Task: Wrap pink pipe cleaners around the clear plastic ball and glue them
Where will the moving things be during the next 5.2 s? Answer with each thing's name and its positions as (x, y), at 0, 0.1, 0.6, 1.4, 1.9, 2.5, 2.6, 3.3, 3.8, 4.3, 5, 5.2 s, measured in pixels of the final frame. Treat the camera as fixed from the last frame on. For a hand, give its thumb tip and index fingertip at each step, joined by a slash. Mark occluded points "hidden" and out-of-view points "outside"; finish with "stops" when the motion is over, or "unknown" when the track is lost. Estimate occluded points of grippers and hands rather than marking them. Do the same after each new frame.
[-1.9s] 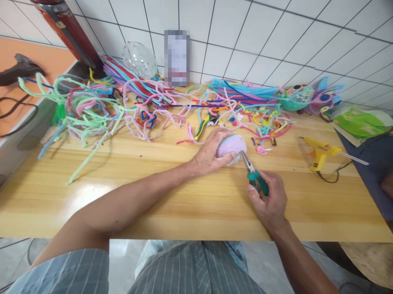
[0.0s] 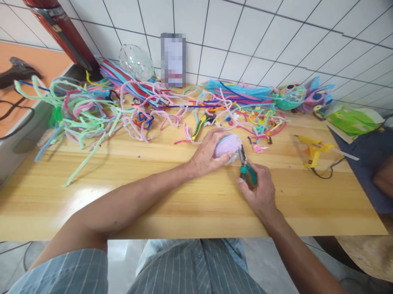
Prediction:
teal-handled pliers: (246, 168) (245, 168) (253, 169) (258, 168) stops
long pink pipe cleaner: hidden hidden hidden hidden hidden hidden hidden (247, 123) (251, 123) (249, 134) (235, 122) (234, 122)
right hand: (240, 177)/(246, 163) (239, 178)/(247, 162) (252, 172)/(259, 162) (261, 149)/(262, 149) (259, 137)/(255, 134) (255, 129)/(256, 124) (252, 130)/(254, 124) (264, 128)/(264, 126) (271, 131)/(275, 131) (264, 138)/(265, 132) (230, 123)/(230, 121) (233, 122)/(231, 122)

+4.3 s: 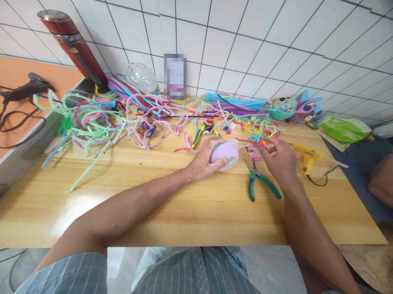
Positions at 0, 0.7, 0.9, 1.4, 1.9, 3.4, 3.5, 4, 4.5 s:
long pink pipe cleaner: (246, 142) (232, 130) (231, 131) (266, 142) (260, 197) (267, 240) (268, 230) (255, 243) (230, 250)
left hand: (227, 161)/(226, 143) (228, 162)/(227, 143) (228, 163)/(227, 143) (226, 161)/(227, 141) (251, 193)/(239, 170) (253, 250)/(246, 234) (255, 237)/(249, 218) (254, 236)/(236, 231) (212, 191)/(207, 193)
right hand: (259, 146)/(260, 140) (227, 131)/(228, 130) (230, 131)/(228, 131) (268, 146)/(265, 143) (266, 198)/(259, 196) (276, 222)/(268, 235) (266, 225)/(262, 239) (249, 234)/(252, 250) (227, 247)/(234, 262)

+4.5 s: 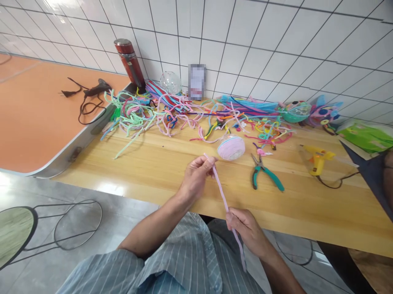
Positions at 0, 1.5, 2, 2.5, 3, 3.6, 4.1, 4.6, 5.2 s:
long pink pipe cleaner: (228, 211) (225, 213) (237, 207) (280, 203) (287, 215) (273, 196) (263, 185) (264, 176) (268, 148)
left hand: (217, 159)/(213, 167) (207, 164)/(203, 169) (227, 156)/(218, 165) (251, 160)/(243, 170) (270, 225)/(251, 225) (248, 203)/(245, 208) (245, 188)/(241, 192) (244, 176)/(237, 180) (234, 156)/(236, 137)
right hand: (226, 211)/(231, 231) (252, 270)/(240, 275) (251, 265)/(243, 267) (277, 269)/(263, 271) (264, 217)/(259, 214) (254, 205)/(254, 196) (254, 185)/(254, 185) (249, 179)/(251, 178) (252, 151)/(256, 149)

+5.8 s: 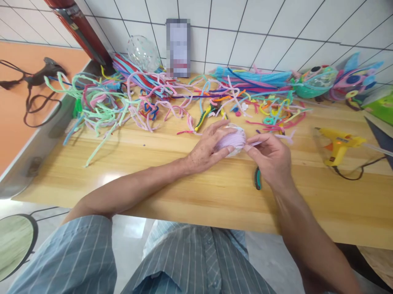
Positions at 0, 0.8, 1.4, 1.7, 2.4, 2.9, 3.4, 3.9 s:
long pink pipe cleaner: (266, 140) (261, 143) (261, 143) (261, 143) (257, 143) (260, 141) (258, 144) (256, 146)
right hand: (243, 146)/(247, 143) (241, 144)/(246, 143) (241, 145)/(245, 144) (240, 146)/(245, 143) (241, 146)/(246, 141) (241, 147)/(242, 147) (238, 149)/(238, 150) (239, 149)/(240, 151)

